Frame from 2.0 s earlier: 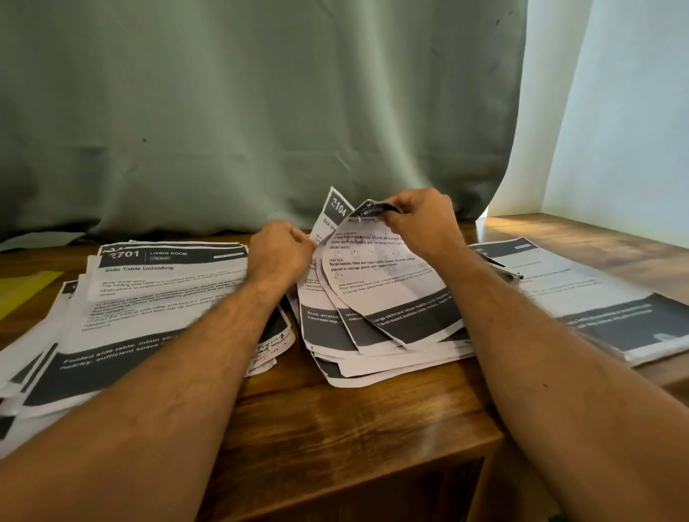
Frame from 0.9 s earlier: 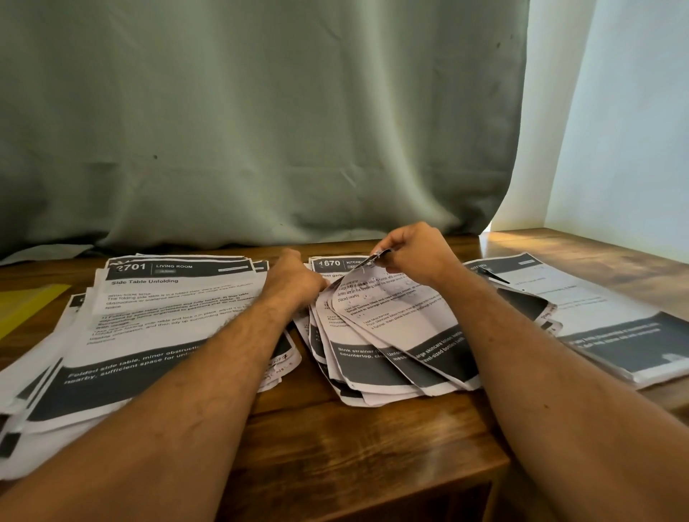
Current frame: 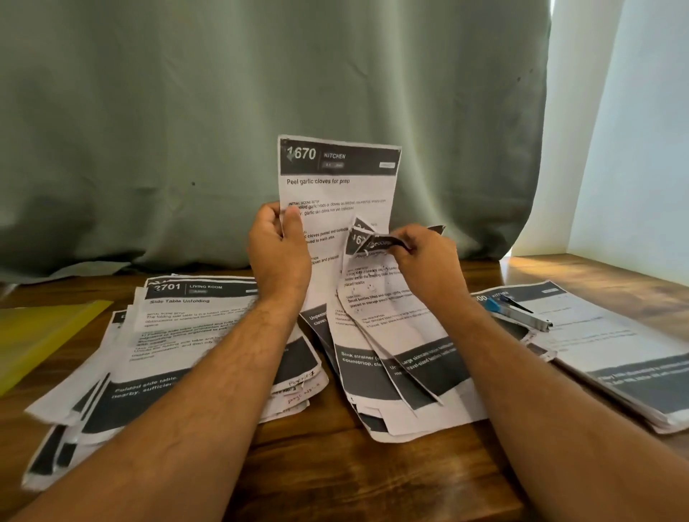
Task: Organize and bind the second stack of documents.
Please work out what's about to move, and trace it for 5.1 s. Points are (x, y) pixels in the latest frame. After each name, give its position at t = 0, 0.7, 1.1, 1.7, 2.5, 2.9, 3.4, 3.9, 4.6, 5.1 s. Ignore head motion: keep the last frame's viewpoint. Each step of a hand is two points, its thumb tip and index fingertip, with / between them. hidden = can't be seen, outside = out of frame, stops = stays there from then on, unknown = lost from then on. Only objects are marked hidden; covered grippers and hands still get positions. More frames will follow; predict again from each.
"Dressing Table" sheet bundle: (409, 314) (347, 170) (286, 294) (275, 322) (281, 327) (316, 310) (321, 363) (318, 341) (302, 329) (303, 311)
"1670 Kitchen" sheet: (332, 237) (235, 170) (204, 245) hidden hidden hidden hidden hidden hidden hidden
"2701 Living Room" sheet: (185, 339) (185, 339) (185, 339) (185, 339) (185, 339) (185, 339) (185, 339) (174, 336) (160, 295) (165, 314)
"1623 Kitchen" sheet: (382, 355) (414, 340) stops
left hand: (290, 203)/(298, 209) (217, 109)/(218, 99) (226, 265)/(236, 272) (216, 272)/(225, 282) (223, 271)/(228, 255) (183, 250)/(204, 266) (217, 320)/(172, 305) (168, 285)/(158, 271) (175, 243)/(185, 238) (170, 262)/(185, 276)
right hand: (393, 245)/(388, 232) (342, 15)/(317, 11) (291, 202)/(284, 213) (270, 242)/(263, 242) (246, 230)/(245, 218) (269, 204)/(263, 204) (309, 309)/(297, 309) (322, 262)/(312, 262) (294, 259)/(293, 218) (310, 235)/(306, 228)

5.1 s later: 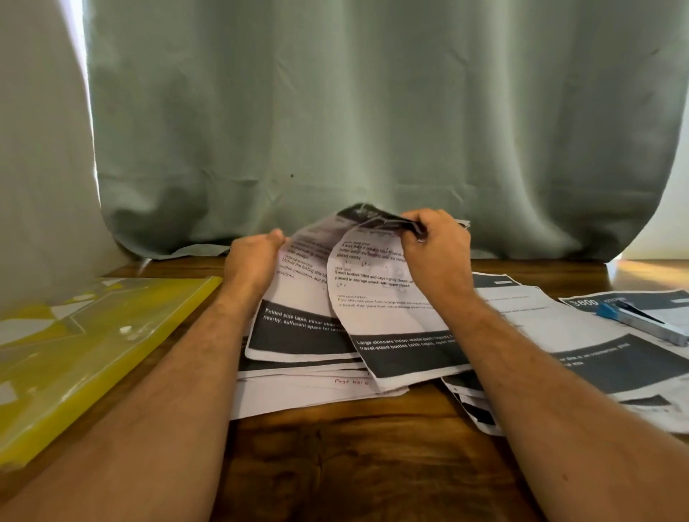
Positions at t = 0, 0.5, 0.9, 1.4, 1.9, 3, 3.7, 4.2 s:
"Dressing Table" sheet bundle: (396, 299) (403, 283) (403, 279) (393, 293) (381, 294) (386, 294) (386, 303) (380, 306)
"2701 Living Room" sheet: (307, 285) (328, 270) (328, 260) (313, 282) (301, 286) (302, 293) (301, 297) (296, 304)
"34 Kitchen" sheet: hidden (296, 340) (296, 340) (269, 285) (259, 297) (263, 307) (259, 316) (259, 325)
"2762 Kitchen" sheet: hidden hidden hidden hidden hidden hidden (281, 266) (293, 253)
left hand: (279, 245)/(289, 258) (270, 293)/(253, 287) (256, 285)/(243, 280) (251, 260)/(259, 266) (286, 237)/(291, 237) (244, 286)/(236, 285) (267, 280)/(253, 285) (253, 257)/(258, 266)
right hand: (408, 225)/(403, 217) (427, 219)/(419, 214) (434, 213)/(427, 206) (407, 227)/(403, 228) (386, 223)/(384, 215) (400, 224)/(397, 220) (400, 235)/(395, 235) (388, 239)/(383, 238)

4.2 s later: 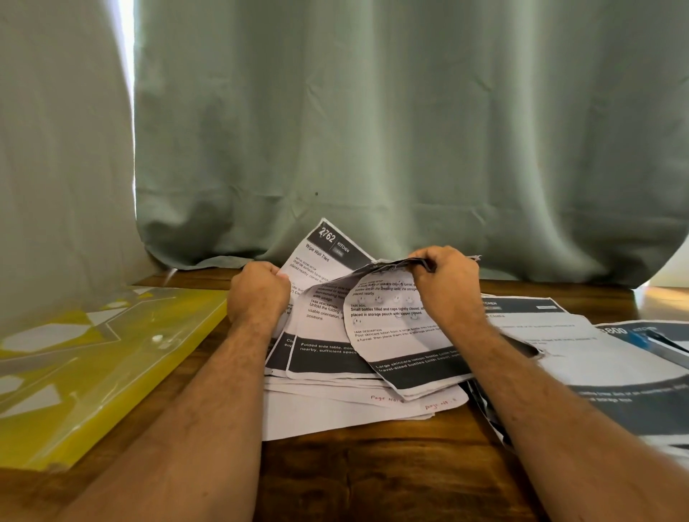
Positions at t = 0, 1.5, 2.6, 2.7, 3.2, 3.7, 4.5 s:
"Dressing Table" sheet bundle: (403, 325) (404, 312) (433, 319) (430, 318) (436, 309) (432, 329) (418, 340)
"2701 Living Room" sheet: (323, 321) (323, 317) (317, 291) stops
"2762 Kitchen" sheet: (318, 269) (314, 205) (346, 333) (347, 330) (347, 315) (349, 319) (342, 359)
left hand: (279, 272)/(284, 281) (271, 180)/(266, 195) (355, 294)/(372, 295) (353, 296)/(370, 289) (361, 297)/(365, 284) (355, 281)/(366, 283) (379, 303)/(381, 285)
right hand: (412, 259)/(406, 257) (414, 227)/(408, 227) (431, 238)/(434, 234) (436, 237)/(442, 233) (450, 234)/(456, 233) (432, 249)/(426, 241) (409, 255)/(406, 243)

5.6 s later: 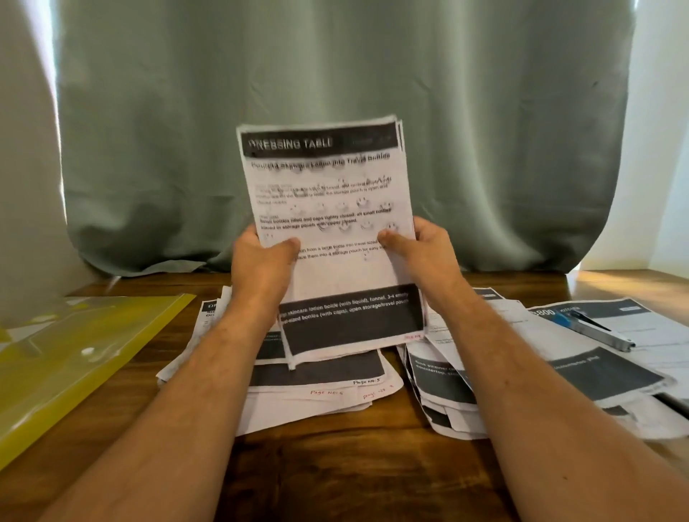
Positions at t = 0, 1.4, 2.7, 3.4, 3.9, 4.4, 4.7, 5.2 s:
"Dressing Table" sheet bundle: (334, 239) (335, 221) (370, 352) (538, 311) (494, 304) (496, 298) (494, 299) (509, 328)
"1623 Kitchen" sheet: (544, 353) (544, 353) (544, 353) (544, 353) (491, 346) (498, 330) (496, 328) (550, 345)
left hand: (293, 239)/(288, 220) (304, 256)/(302, 243) (339, 294)/(337, 279) (464, 316)/(435, 313) (419, 326)/(397, 282) (406, 279)/(409, 279) (406, 270)/(409, 273) (438, 274)/(453, 268)
right hand: (380, 233)/(379, 226) (375, 227)/(377, 222) (340, 235)/(339, 242) (515, 219)/(503, 221) (529, 238)/(522, 234) (557, 236)/(550, 229) (555, 238)/(548, 232) (508, 262)/(506, 228)

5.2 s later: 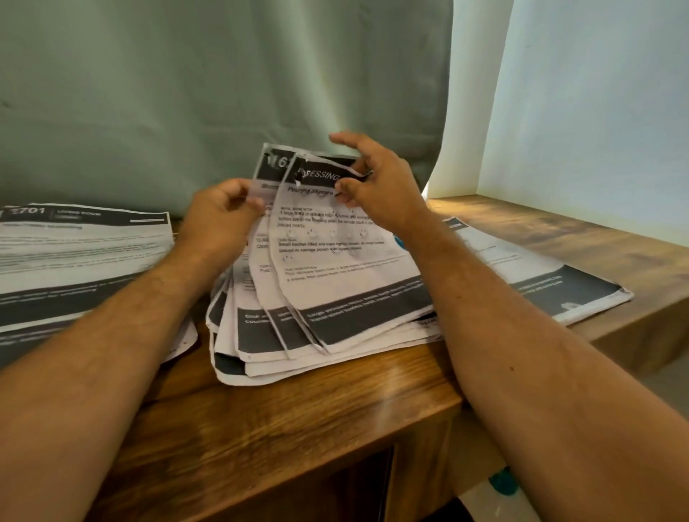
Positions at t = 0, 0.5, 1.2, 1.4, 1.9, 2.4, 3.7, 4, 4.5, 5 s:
"Dressing Table" sheet bundle: (347, 256) (344, 259) (344, 257) (344, 259) (345, 269) (331, 256) (150, 255) (141, 251) (145, 274) (148, 258)
"1623 Kitchen" sheet: (266, 253) (249, 264) (234, 259) (228, 261) (229, 264) (227, 270) stops
"2104 Kitchen" sheet: (250, 317) (250, 317) (240, 301) (236, 283) (205, 153) (134, 98) outside outside outside hidden
left hand: (262, 203)/(275, 195) (259, 259)/(234, 262) (265, 255)/(238, 262) (256, 252)/(239, 260) (174, 141)/(181, 151) (181, 128)/(181, 149) (26, 252)/(65, 237) (24, 240)/(60, 224) outside/(51, 210) (63, 221)/(67, 198)
right hand: (340, 186)/(334, 146) (344, 184)/(335, 177) (342, 181)/(333, 177) (338, 185)/(327, 181) (335, 190)/(325, 188) (321, 170)/(312, 164) (152, 147)/(130, 136) (130, 142)/(108, 129) (101, 161)/(87, 154) (50, 139)/(45, 114)

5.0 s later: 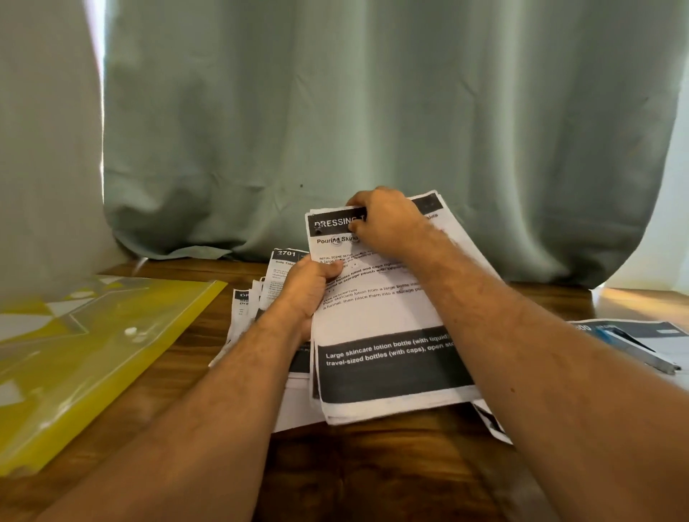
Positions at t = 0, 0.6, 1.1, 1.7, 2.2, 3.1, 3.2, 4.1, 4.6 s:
"Dressing Table" sheet bundle: (388, 307) (426, 351) (442, 362) (419, 300) (409, 285) (405, 281) (400, 284) (392, 319) (389, 321)
"2701 Living Room" sheet: (280, 280) (280, 280) (330, 292) (312, 307) (314, 302) (314, 311) stops
left hand: (347, 272)/(349, 256) (374, 285)/(386, 282) (363, 336)/(353, 309) (330, 316)/(339, 320) (331, 318)/(313, 312) (317, 314)/(261, 289) (319, 312)/(269, 292) (282, 309)/(257, 298) (277, 304)/(266, 300)
right hand: (353, 219)/(348, 202) (402, 248)/(399, 243) (451, 278)/(440, 272) (471, 242)/(453, 232) (457, 230)/(442, 218) (439, 222)/(430, 216) (432, 230)/(419, 225) (407, 263)/(393, 261) (405, 263)/(391, 261)

